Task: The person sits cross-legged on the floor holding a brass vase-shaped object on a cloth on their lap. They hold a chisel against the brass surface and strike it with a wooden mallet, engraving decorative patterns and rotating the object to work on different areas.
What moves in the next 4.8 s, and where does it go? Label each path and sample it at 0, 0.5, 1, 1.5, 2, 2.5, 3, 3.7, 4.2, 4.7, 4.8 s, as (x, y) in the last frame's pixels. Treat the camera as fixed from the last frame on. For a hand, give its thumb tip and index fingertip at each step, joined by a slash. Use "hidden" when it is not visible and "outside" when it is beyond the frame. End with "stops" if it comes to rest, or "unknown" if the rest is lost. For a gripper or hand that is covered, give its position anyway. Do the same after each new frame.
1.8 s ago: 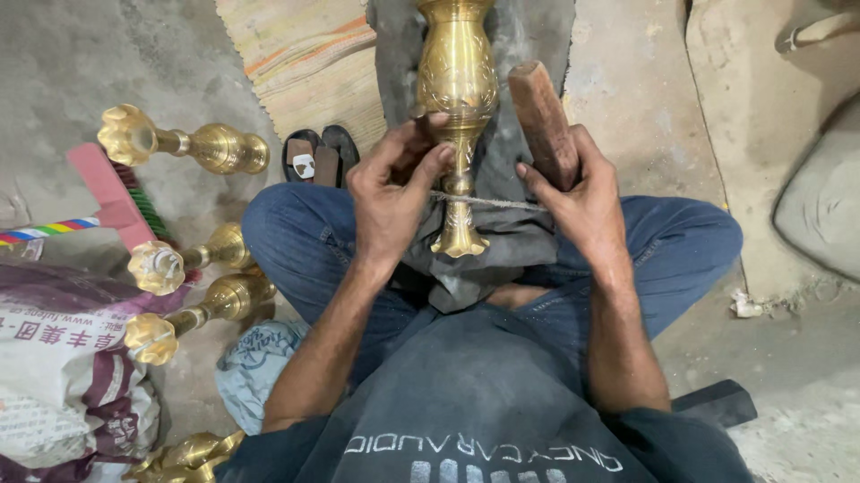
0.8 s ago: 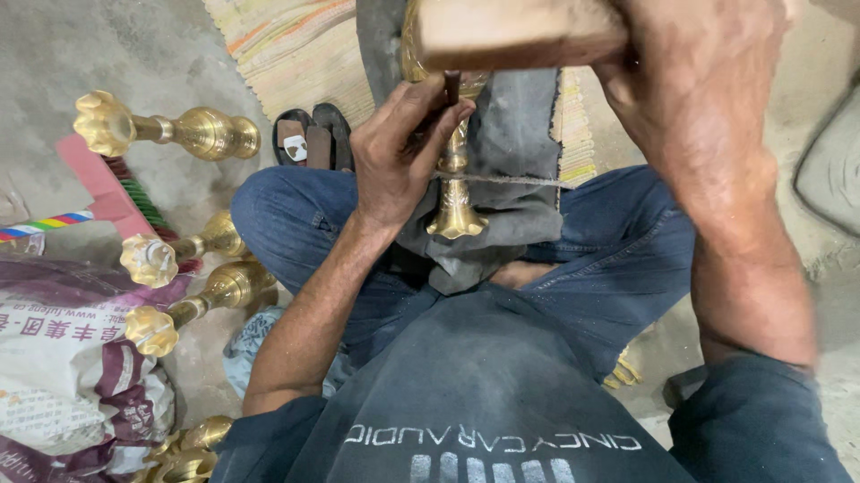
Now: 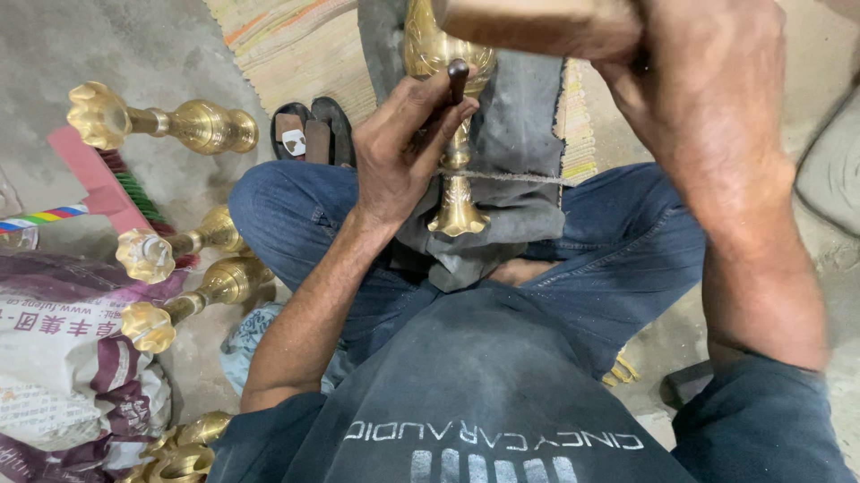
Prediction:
engraved brass vase: (454, 91) (446, 89) (439, 106) (424, 125) (421, 128) (418, 131) (413, 137) (400, 145) (392, 142) stops
small metal chisel: (457, 83) (446, 89) (436, 109) (417, 116) (412, 120) (408, 122) (403, 140) (388, 148) (378, 135) stops
wooden block mallet: (551, 24) (552, 35) (532, 59) (497, 75) (508, 77) (480, 87) (479, 98) (453, 106) (443, 89) (455, 90) (442, 99)
left hand: (465, 115)/(457, 83) (460, 108)/(445, 82) (451, 125)/(437, 95) (433, 143)/(419, 113) (430, 145)/(407, 123) (428, 147)/(410, 126) (419, 152)/(402, 140) (403, 163)/(387, 141) (397, 157)/(379, 133) (395, 159)/(381, 135) (398, 159)/(383, 140)
right hand: (625, 67)/(652, 28) (625, 67)/(639, 25) (600, 89)/(602, 53) (581, 108)/(575, 73) (573, 117)/(568, 87) (566, 124)/(563, 94) (560, 129)/(559, 100) (537, 127)/(540, 101) (526, 131)/(530, 106) (520, 126)/(526, 104) (520, 126)/(526, 104)

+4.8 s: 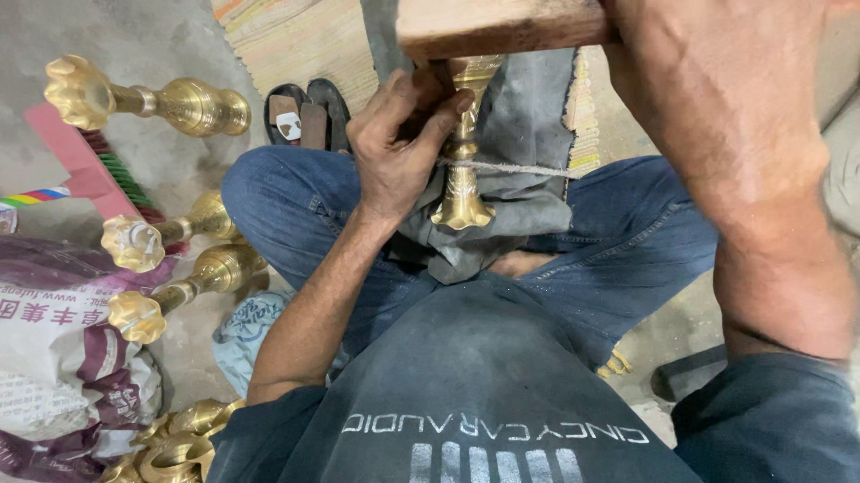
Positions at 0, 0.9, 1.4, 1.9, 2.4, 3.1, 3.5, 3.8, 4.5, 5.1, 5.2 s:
engraved brass vase: (464, 78) (451, 97) (444, 131) (436, 162) (427, 184) (419, 187) (417, 185) (416, 175) (413, 170) (404, 173) (401, 175)
small metal chisel: (443, 76) (433, 105) (339, 118) (447, 165) (447, 181) (441, 180) (439, 178) (436, 173) (432, 167) (423, 170) (418, 163)
wooden block mallet: (531, 24) (484, 47) (504, 81) (522, 111) (514, 159) (555, 158) (560, 158) (512, 146) (514, 135) (497, 141) (530, 138)
left hand: (463, 104)/(448, 81) (451, 123)/(435, 95) (368, 137)/(356, 106) (453, 194)/(444, 157) (446, 208)/(442, 176) (440, 212)/(435, 175) (438, 208)/(431, 174) (438, 198)/(435, 165) (433, 191)/(428, 158) (425, 194)/(418, 164) (423, 195)/(412, 162)
right hand: (625, 56)/(640, 25) (577, 57)/(597, 27) unknown

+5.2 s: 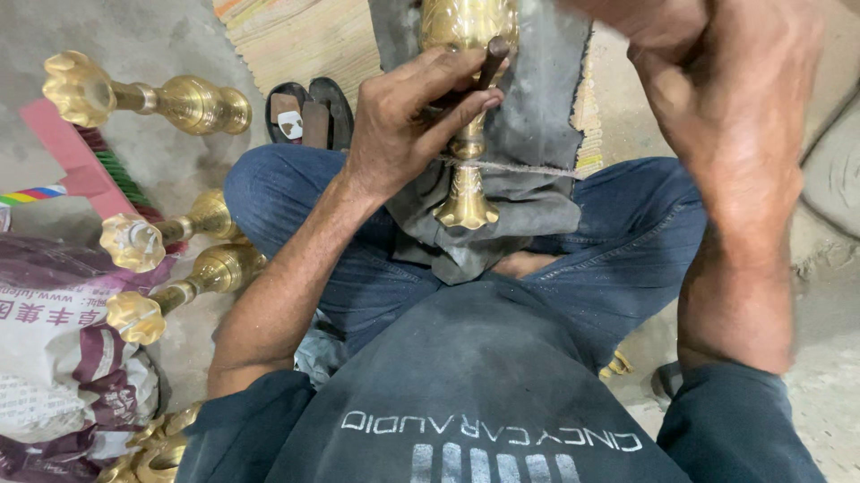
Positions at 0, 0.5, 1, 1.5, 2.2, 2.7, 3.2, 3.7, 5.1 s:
engraved brass vase: (468, 81) (465, 72) (466, 62) (468, 58) (469, 56) (469, 57) (472, 57) (472, 55) (468, 64)
small metal chisel: (490, 64) (481, 53) (488, 40) (485, 41) (484, 37) (480, 36) (484, 30) (480, 33) (470, 52)
wooden block mallet: (638, 19) (655, 10) (663, 1) (584, 2) outside outside outside outside hidden
left hand: (491, 106)/(484, 62) (486, 98)/(482, 44) (487, 83)/(477, 39) (485, 82)/(481, 41) (486, 78)/(478, 38) (482, 77)/(484, 22) (489, 79)/(475, 44) (483, 76)/(482, 25) (479, 84)/(470, 47)
right hand: (669, 70)/(665, 23) (647, 48)/(654, 1) (671, 48)/(687, 6) (679, 47)/(704, 12) (686, 38)/(710, 4) (687, 37)/(709, 2) (679, 40)/(700, 3) (683, 35)/outside unknown

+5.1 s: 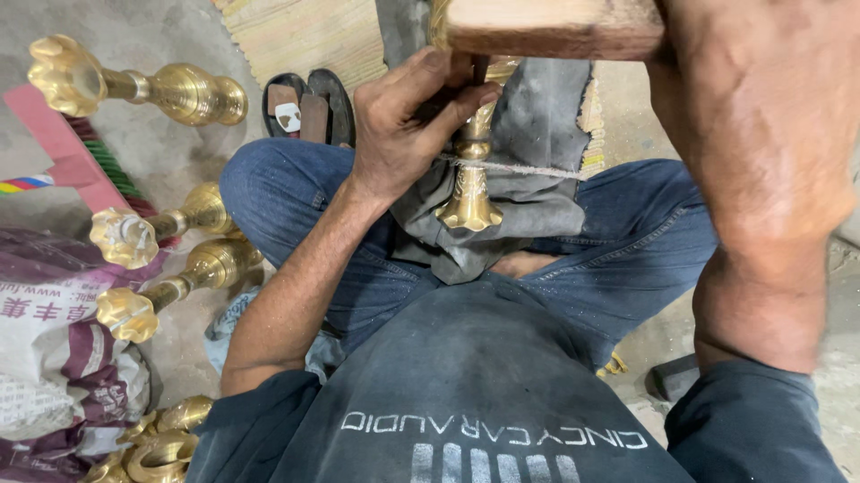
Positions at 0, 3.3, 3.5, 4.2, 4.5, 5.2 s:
engraved brass vase: (477, 83) hidden hidden (325, 8) outside outside
small metal chisel: (480, 71) (344, 303) (329, 306) (282, 1) outside outside
left hand: (487, 101)/(480, 67) (356, 303)/(340, 290) (352, 313)/(334, 298) (313, 49)/outside (344, 21)/outside (351, 19)/outside

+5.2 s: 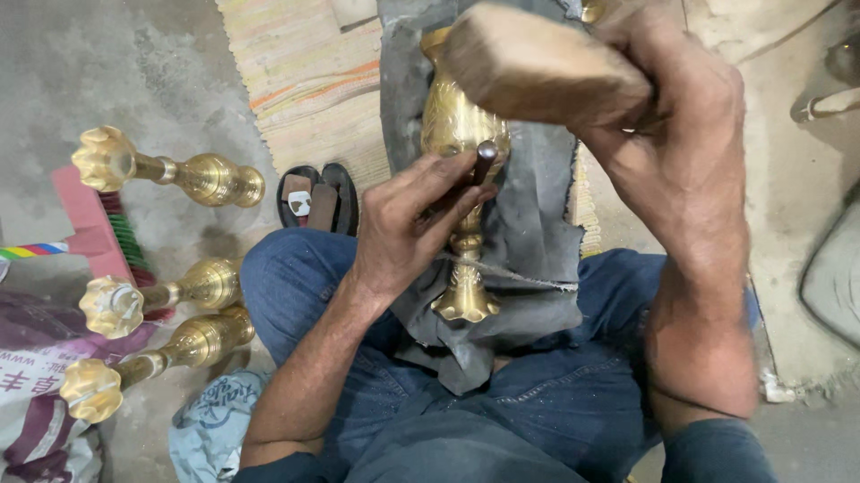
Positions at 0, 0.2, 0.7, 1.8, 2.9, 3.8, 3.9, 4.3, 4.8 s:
engraved brass vase: (465, 158) (452, 182) (440, 198) (442, 195) (460, 212) (488, 183) (496, 178) (501, 176) (501, 163)
small metal chisel: (482, 164) (465, 187) (450, 193) (389, 201) hidden hidden (480, 169) (486, 167) hidden
wooden block mallet: (554, 70) (535, 139) (515, 135) (438, 62) (560, 184) (588, 139) (580, 101) (579, 100) (598, 104)
left hand: (476, 199)/(467, 156) (466, 211)/(460, 174) (450, 225)/(445, 189) (421, 217)/(402, 177) (475, 228)/(457, 205) (495, 192)/(479, 168) (499, 190)/(482, 160) (503, 180)/(490, 151) (507, 170)/(495, 142)
right hand: (562, 122)/(589, 78) (574, 145)/(589, 120) (552, 173)/(570, 140) (433, 101)/(463, 43) (650, 179)/(648, 147) (682, 146)/(676, 126) (686, 146)/(681, 124) (693, 136)/(693, 104) (697, 127)/(697, 88)

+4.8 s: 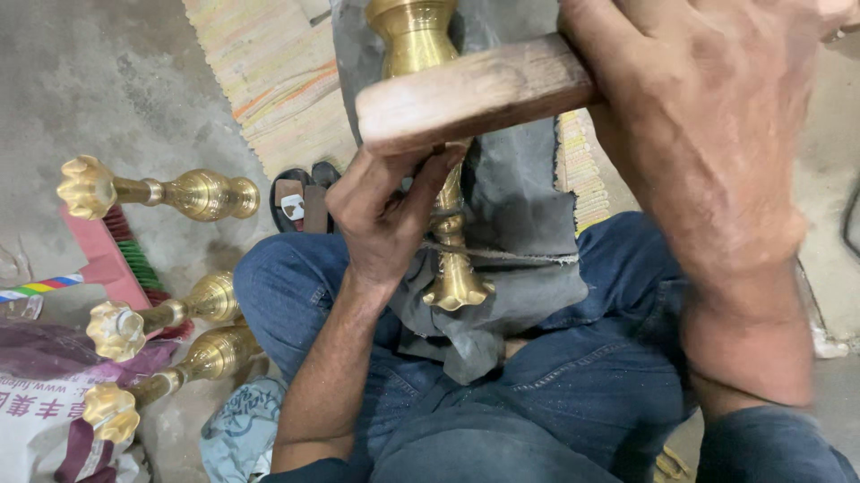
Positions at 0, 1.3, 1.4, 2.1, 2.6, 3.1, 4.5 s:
engraved brass vase: (443, 154) (447, 141) (445, 146) (439, 129) (441, 130) (446, 141) (440, 138)
small metal chisel: hidden (433, 128) (435, 127) (448, 120) (451, 120) (452, 130) (456, 127)
wooden block mallet: (517, 86) (517, 49) (526, 75) (574, 20) (553, 26) (478, 69) (512, 42)
left hand: (452, 160)/(433, 135) (454, 153)/(436, 126) (454, 155)/(436, 126) (461, 153)/(442, 110) (461, 154)/(445, 112) (457, 157)/(442, 120) (461, 166)/(448, 124)
right hand: (621, 95)/(604, 58) (625, 76)/(617, 43) (623, 77)/(616, 44) (597, 53)/(603, 13) (599, 79)/(587, 28) (571, 80)/(571, 22) (571, 93)/(563, 36)

